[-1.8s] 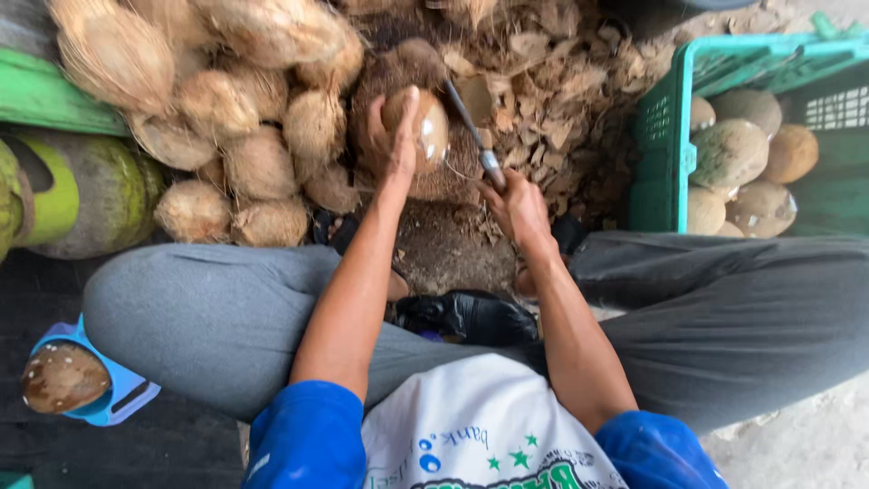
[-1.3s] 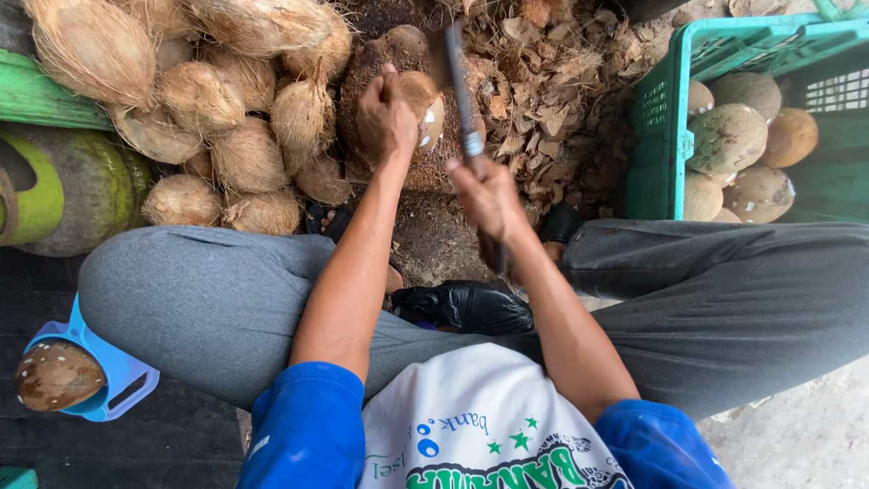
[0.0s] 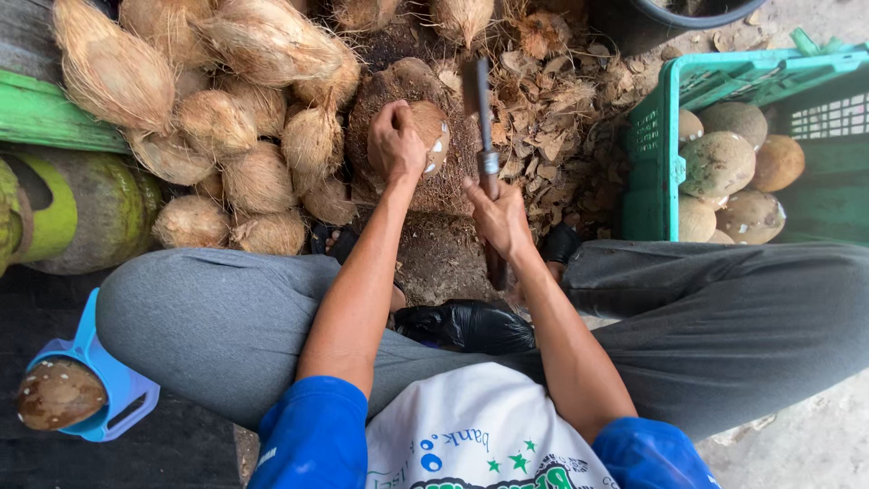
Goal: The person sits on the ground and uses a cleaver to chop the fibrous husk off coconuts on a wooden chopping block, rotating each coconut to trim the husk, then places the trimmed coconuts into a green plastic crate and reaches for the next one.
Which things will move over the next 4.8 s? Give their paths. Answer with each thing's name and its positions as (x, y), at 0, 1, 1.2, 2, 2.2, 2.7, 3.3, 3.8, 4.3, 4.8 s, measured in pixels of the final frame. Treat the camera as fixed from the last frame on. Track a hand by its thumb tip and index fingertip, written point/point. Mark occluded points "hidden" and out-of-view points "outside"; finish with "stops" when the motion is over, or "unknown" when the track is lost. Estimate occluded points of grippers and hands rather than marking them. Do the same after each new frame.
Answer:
cleaver with wooden handle: (486, 143) (466, 160) (468, 161) (517, 119) (489, 144) (482, 155) (490, 144) (474, 147) (498, 131) (468, 174)
left hand: (401, 97)/(406, 103) (408, 98)/(409, 97) (422, 104)/(401, 106) (403, 94)/(409, 103) (401, 93)/(410, 104) (403, 96)/(410, 101) (410, 99)/(414, 107) stops
right hand: (464, 177)/(479, 204) (452, 184)/(468, 205) (455, 187)/(468, 197) (481, 172)/(489, 197) (464, 180)/(477, 200) (467, 182)/(478, 201) (466, 180)/(482, 206) (458, 183)/(473, 204) (477, 174)/(489, 198) (454, 202)/(467, 225)

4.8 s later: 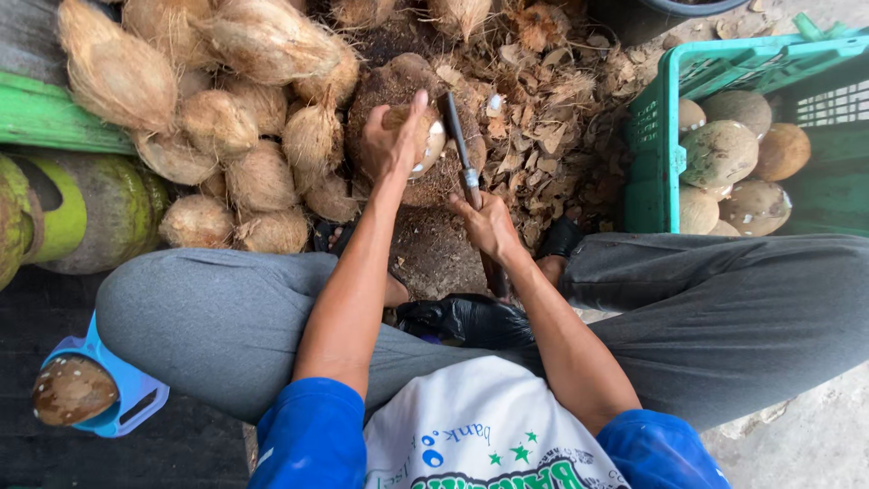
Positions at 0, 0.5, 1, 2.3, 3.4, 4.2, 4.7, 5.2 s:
cleaver with wooden handle: (467, 168) (500, 134) (465, 152) (468, 155) (467, 139) (497, 128) (469, 159) (472, 152)
left hand: (411, 98)/(398, 109) (411, 89)/(410, 105) (406, 83)/(408, 98) (399, 90)/(403, 103) (402, 88)/(404, 100) (410, 86)/(412, 98) (415, 86)/(415, 106) (391, 97)/(364, 117)
right hand: (454, 196)/(468, 219) (463, 174)/(478, 203) (451, 177)/(470, 204) (458, 181)/(471, 207) (452, 176)/(468, 200) (468, 177)/(480, 201) (463, 184)/(480, 209) (453, 184)/(469, 209)

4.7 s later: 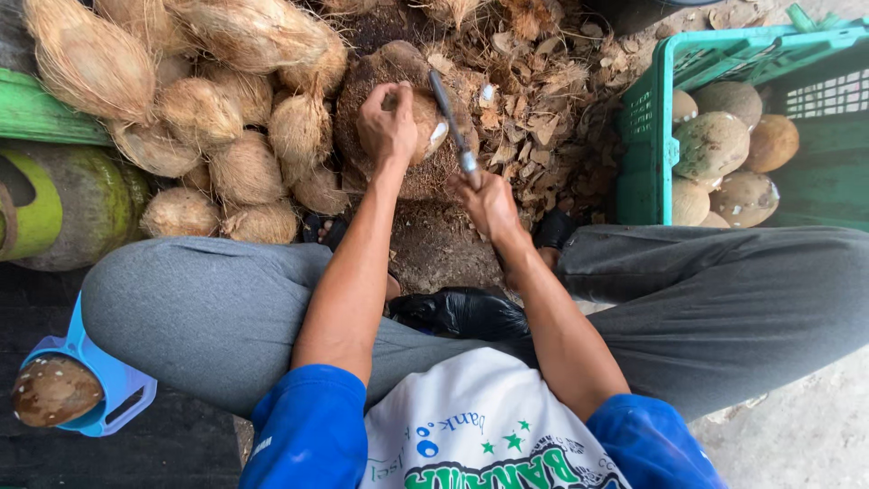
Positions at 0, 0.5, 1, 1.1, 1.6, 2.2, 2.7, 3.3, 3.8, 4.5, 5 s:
cleaver with wooden handle: (462, 149) (464, 143) (503, 108) (486, 123) (458, 144) (463, 124) (457, 145) (464, 128) (461, 150) (472, 147) (486, 139)
left hand: (406, 74)/(406, 94) (381, 85)/(353, 105) (392, 68)/(395, 92) (393, 65)/(397, 95) (393, 66)/(396, 90) (391, 70)/(394, 98) (392, 73)/(396, 93) (396, 71)/(399, 92) (403, 89)/(360, 82) (409, 68)/(408, 85) (403, 66)/(403, 83)
right hand: (456, 175)/(473, 200) (446, 175)/(462, 200) (480, 166)/(485, 183) (463, 168)/(473, 190) (447, 170)/(465, 195) (446, 169)/(459, 190) (449, 170)/(463, 193) (451, 166)/(464, 189) (450, 187)/(461, 194) (462, 178)/(472, 192) (465, 169)/(472, 187)

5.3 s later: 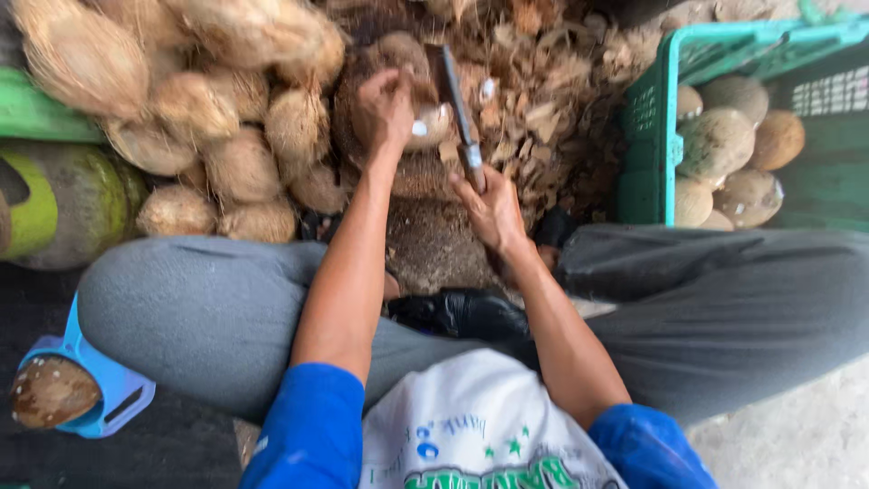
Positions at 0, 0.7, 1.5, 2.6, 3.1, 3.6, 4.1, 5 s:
brown coconut with white patches: (417, 115) (413, 117) (417, 116) (398, 126) stops
cleaver with wooden handle: (467, 140) (475, 122) (468, 135) (467, 151) (459, 140) (457, 144) (471, 124) (456, 152)
left hand: (406, 64)/(410, 87) (395, 64)/(404, 94) (401, 65)/(408, 93) (365, 86)/(378, 93) (366, 88)/(368, 92) (378, 77)/(387, 92) stops

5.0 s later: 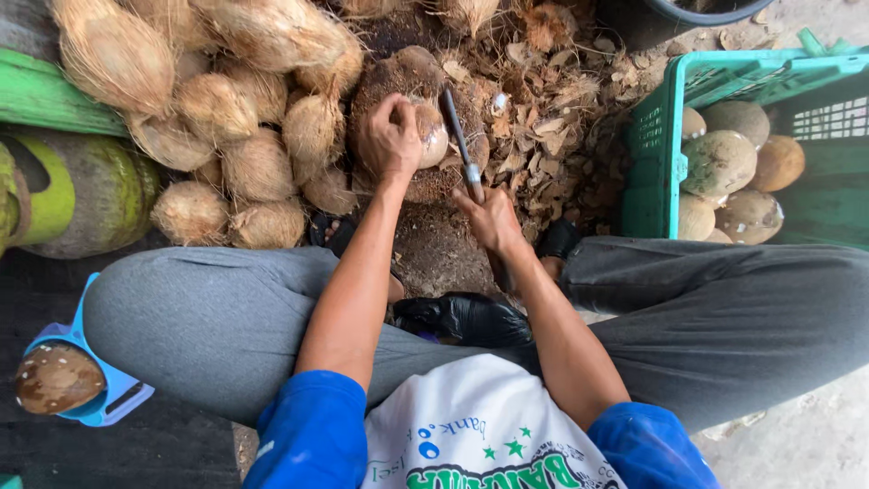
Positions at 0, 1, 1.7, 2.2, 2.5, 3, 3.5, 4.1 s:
cleaver with wooden handle: (467, 162) (468, 161) (477, 169) (537, 113) (478, 143) (503, 117) (481, 138) (508, 122)
left hand: (399, 91)/(404, 104) (410, 110)/(394, 99) (383, 91)/(365, 120) (410, 83)/(399, 109) (399, 51)/(401, 88) (403, 64)/(407, 94) stops
right hand: (452, 190)/(466, 212) (456, 191)/(456, 205) (481, 197)/(483, 197) (508, 163)/(515, 184) (465, 179)/(479, 198) (469, 168)/(480, 197) (460, 175)/(473, 199) (469, 166)/(482, 190)

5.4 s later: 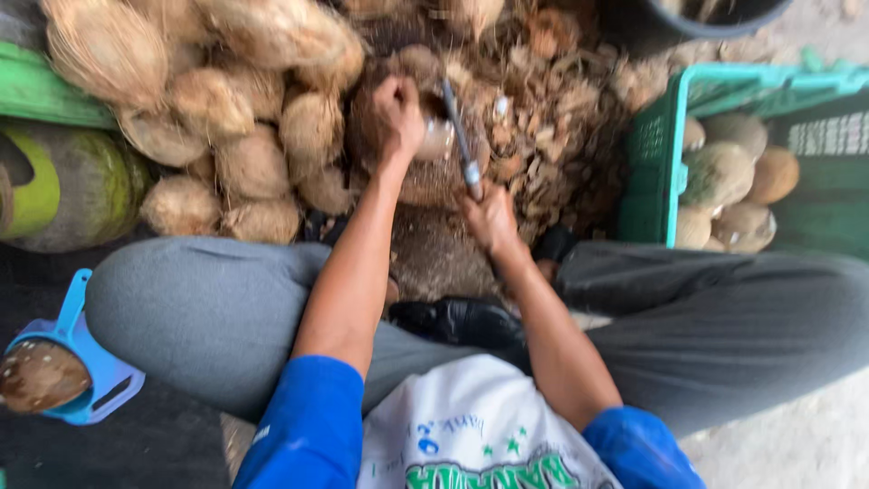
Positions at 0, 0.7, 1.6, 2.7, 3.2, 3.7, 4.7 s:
brown coconut with white patches: (422, 125) (425, 131) (423, 131) (412, 138) stops
cleaver with wooden handle: (466, 160) (470, 159) (483, 135) (457, 171) (478, 153) (480, 148) (485, 157)
left hand: (410, 64)/(412, 85) (406, 76)/(412, 94) (411, 85)/(414, 98) (389, 90)/(395, 94) (419, 106)/(394, 101) (403, 102)/(394, 110) (391, 88)/(384, 117)
right hand: (449, 187)/(462, 204) (453, 196)/(470, 215) (459, 186)/(466, 204) (439, 193)/(449, 212) (460, 187)/(470, 195) (460, 188)/(466, 197) (490, 182)/(487, 191)

